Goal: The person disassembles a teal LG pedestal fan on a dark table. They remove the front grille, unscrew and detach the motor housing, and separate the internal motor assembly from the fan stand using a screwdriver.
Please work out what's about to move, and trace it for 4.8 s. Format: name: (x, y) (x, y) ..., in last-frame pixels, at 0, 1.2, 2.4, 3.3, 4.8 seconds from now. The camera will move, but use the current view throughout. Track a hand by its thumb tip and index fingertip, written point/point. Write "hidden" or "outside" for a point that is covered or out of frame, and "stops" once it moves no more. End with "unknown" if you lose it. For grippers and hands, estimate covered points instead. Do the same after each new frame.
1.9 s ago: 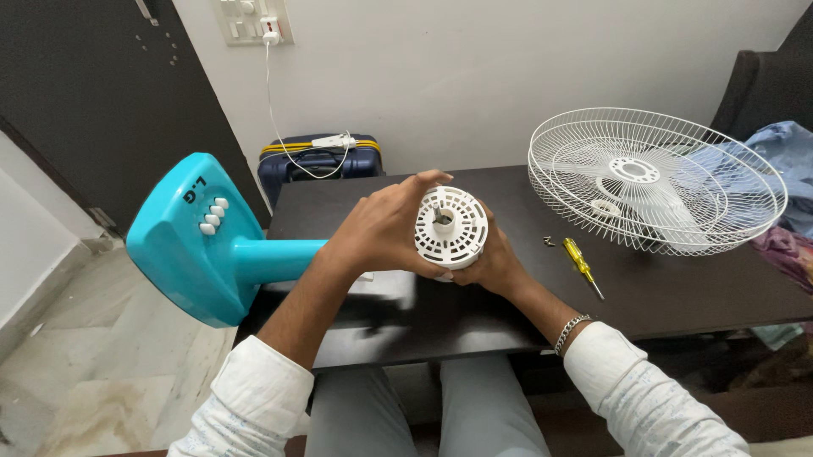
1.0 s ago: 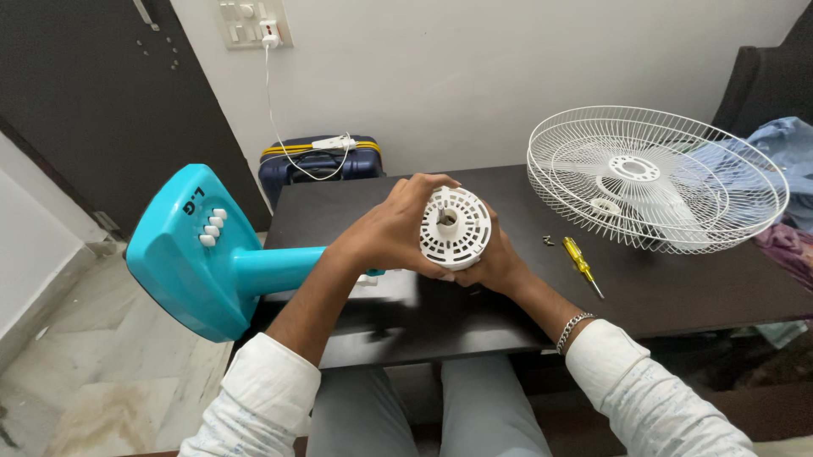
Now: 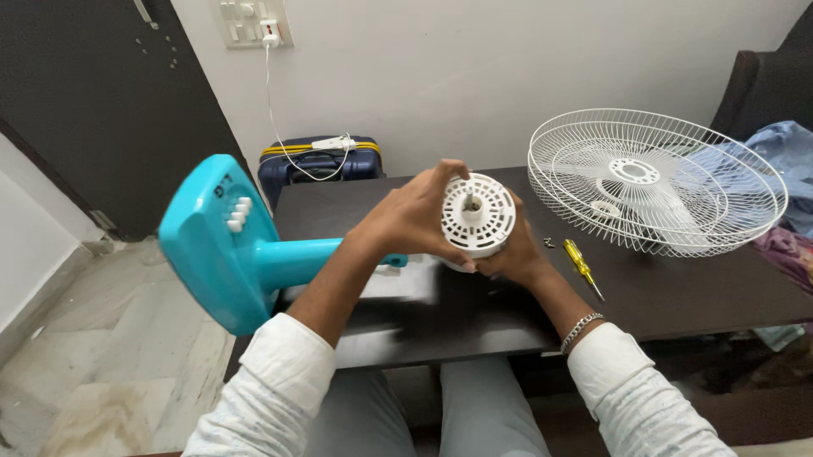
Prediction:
white perforated round motor cover: (478, 213) (487, 232) (488, 231) (489, 230) (475, 224)
left hand: (468, 270)/(461, 170) (482, 278)/(496, 176) (489, 275)/(481, 192) (497, 276)/(473, 187) (442, 259)/(456, 167)
right hand: (467, 261)/(495, 186) (462, 271)/(496, 194) (471, 246)/(496, 200) (468, 246)/(494, 200) (460, 276)/(509, 195)

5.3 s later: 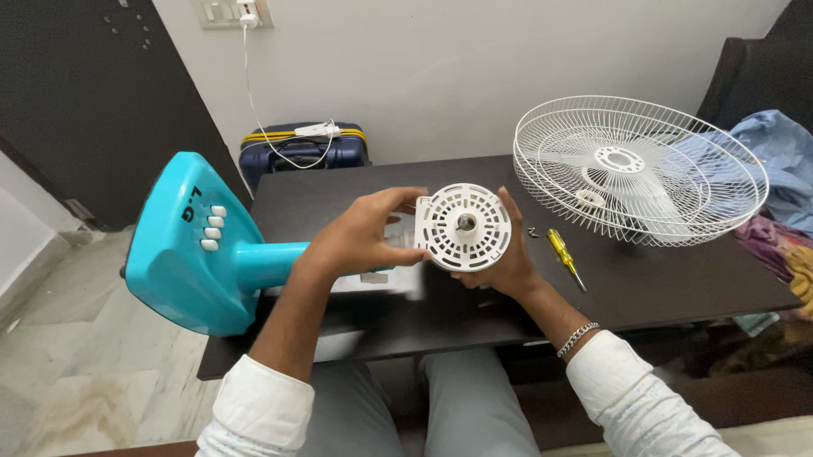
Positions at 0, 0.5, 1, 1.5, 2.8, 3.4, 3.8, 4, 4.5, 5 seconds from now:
teal fan stand with white motor housing: (271, 264) (277, 262) (288, 238) (291, 234) (286, 238) (287, 236) (288, 234) stops
white perforated round motor cover: (466, 227) (469, 232) (467, 231) (452, 236) (458, 252) (453, 247) stops
left hand: (428, 259)/(428, 190) (437, 269)/(436, 198) (433, 266)/(428, 199) (433, 267)/(430, 202) (423, 266)/(417, 211) (422, 270)/(410, 224) (421, 270)/(398, 234) (421, 267)/(400, 235) (424, 266)/(398, 238) (417, 271)/(425, 211)
right hand: (451, 278)/(506, 193) (457, 279)/(505, 200) (469, 298)/(500, 187) (450, 285)/(431, 185) (408, 264)/(413, 217) (396, 238)/(408, 220) (386, 225)/(422, 216) (387, 223)/(420, 216) (393, 222)/(426, 217) (395, 134)/(398, 129)

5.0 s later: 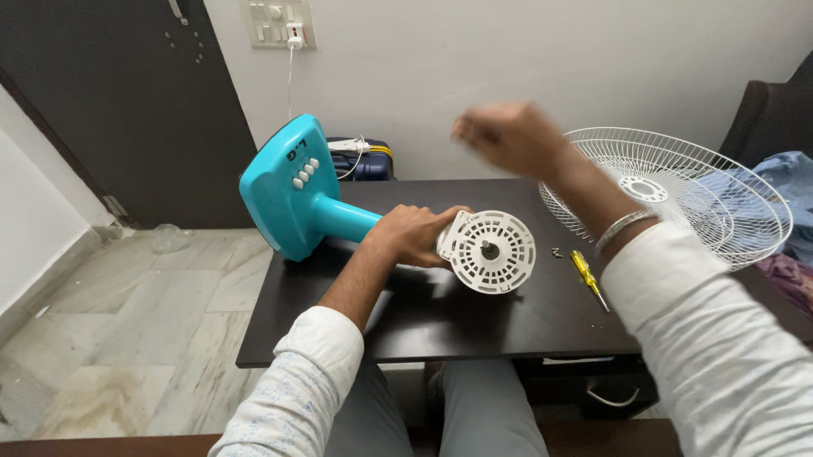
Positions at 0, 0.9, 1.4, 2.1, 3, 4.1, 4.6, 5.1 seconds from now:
teal fan stand with white motor housing: (343, 220) (345, 207) (359, 205) (362, 209) (358, 213) stops
white perforated round motor cover: (490, 251) (482, 232) (497, 243) (506, 246) (508, 254) (495, 256) (502, 246) (499, 248)
left hand: (456, 268)/(466, 213) (447, 251)/(470, 189) (472, 301)/(518, 193) (481, 288)/(538, 213) (485, 300)/(539, 217) (494, 301)/(487, 228) (505, 304)/(501, 204) (506, 296)/(483, 222)
right hand: (455, 136)/(456, 132) (485, 287)/(514, 205) (488, 282)/(516, 205) (484, 284)/(527, 212) (486, 287)/(510, 219) (484, 271)/(524, 227) (483, 280)/(526, 216) (483, 283)/(522, 219)

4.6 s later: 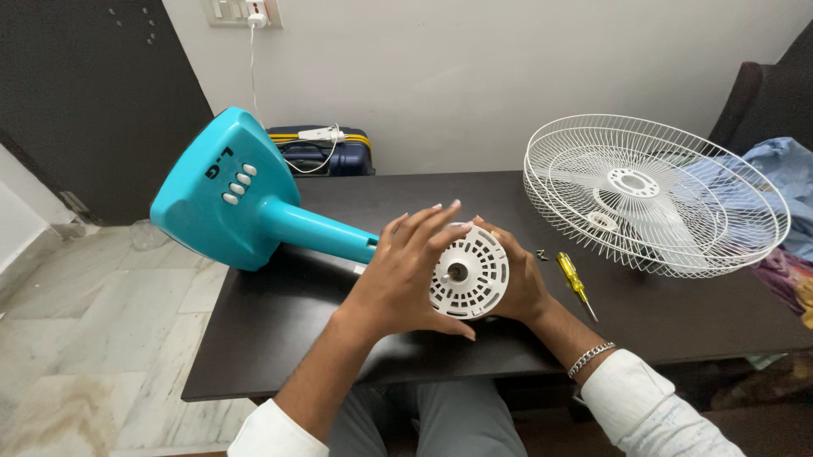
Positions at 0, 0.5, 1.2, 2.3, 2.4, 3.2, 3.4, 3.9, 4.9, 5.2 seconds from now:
white perforated round motor cover: (466, 272) (463, 273) (464, 261) (473, 251) (472, 253) (472, 257) (471, 255) (470, 255) (464, 262) (464, 263)
left hand: (472, 335)/(463, 225) (473, 325)/(444, 246) (480, 315)/(444, 225) (484, 313)/(479, 218) (478, 312)/(482, 218) (472, 316)/(487, 230) (466, 310)/(489, 234) (465, 307)/(486, 234) (421, 295)/(440, 205) (423, 298)/(441, 201)
right hand: (453, 299)/(495, 232) (452, 303)/(491, 236) (453, 294)/(492, 227) (469, 308)/(513, 222) (465, 308)/(513, 223) (462, 311)/(509, 230) (462, 308)/(508, 229) (463, 303)/(508, 227) (462, 313)/(504, 231) (459, 304)/(500, 232)

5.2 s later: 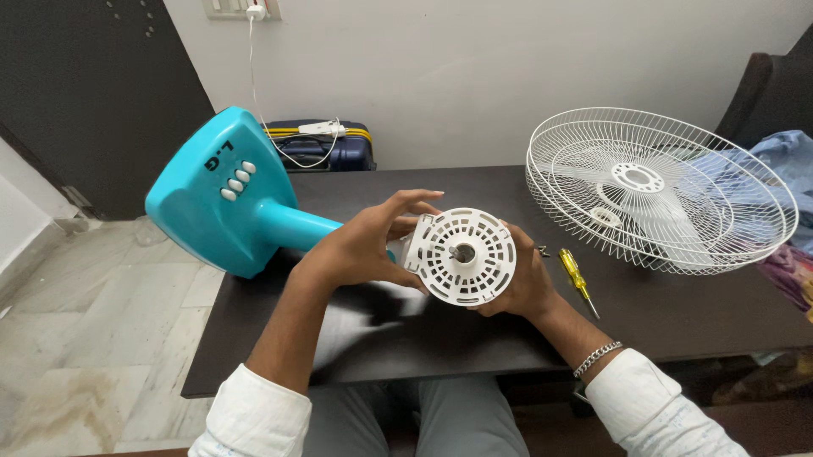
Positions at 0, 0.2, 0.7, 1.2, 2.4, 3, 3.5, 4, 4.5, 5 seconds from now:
teal fan stand with white motor housing: (293, 227) (291, 230) (278, 245) (285, 244) (280, 256) (281, 261) (281, 263) (277, 272) (294, 240) (289, 242)
white perforated round motor cover: (466, 256) (465, 255) (465, 258) (472, 256) (475, 247) (482, 260) (480, 266) (480, 267) (478, 262) (467, 278)
left hand: (424, 292)/(443, 193) (420, 290)/(432, 207) (426, 287)/(427, 208) (440, 298)/(431, 207) (450, 294)/(427, 200) (481, 320)/(485, 202) (473, 324)/(493, 211) (475, 326)/(493, 213) (448, 332)/(500, 214) (478, 273)/(485, 236)
right hand: (461, 298)/(503, 225) (459, 292)/(500, 223) (464, 301)/(502, 222) (471, 275)/(498, 214) (471, 275)/(495, 215) (462, 292)/(505, 213) (460, 298)/(516, 239) (462, 286)/(513, 239) (469, 276)/(500, 233) (468, 274)/(490, 246)

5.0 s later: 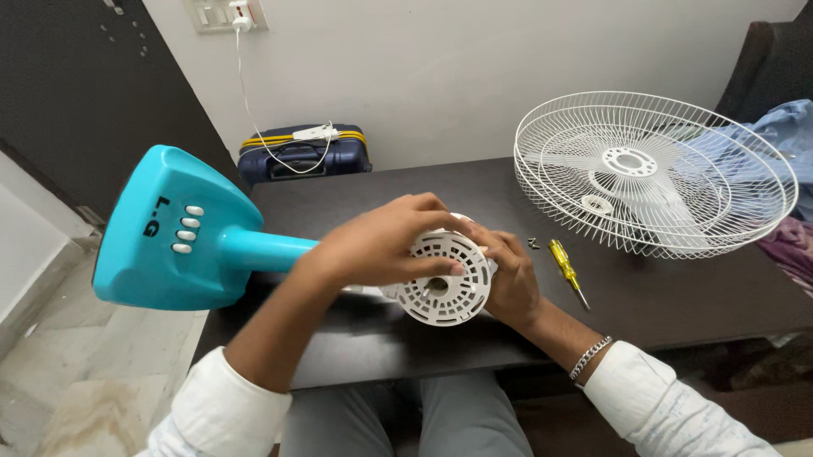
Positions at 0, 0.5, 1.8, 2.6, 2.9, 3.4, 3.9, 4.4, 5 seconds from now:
teal fan stand with white motor housing: (264, 253) (303, 214) (308, 221) (314, 217) (317, 219) (315, 223) (317, 227) (319, 228) (313, 225)
white perforated round motor cover: (443, 278) (439, 293) (431, 322) (399, 331) (391, 341) (379, 344) (366, 347) (367, 342) (360, 342)
left hand: (452, 273)/(460, 234) (449, 289)/(454, 264) (445, 322)/(448, 307) (416, 352)/(415, 285) (409, 356)/(407, 292) (398, 363)/(374, 296) (386, 363)/(369, 295) (381, 363)/(378, 311) (385, 363)/(370, 325)
right hand: (451, 272)/(470, 243) (450, 284)/(474, 277) (463, 319)/(451, 251) (436, 339)/(439, 276) (426, 348)/(432, 283) (410, 359)/(419, 293) (404, 361)/(414, 291) (404, 357)/(398, 305) (405, 353)/(401, 302)

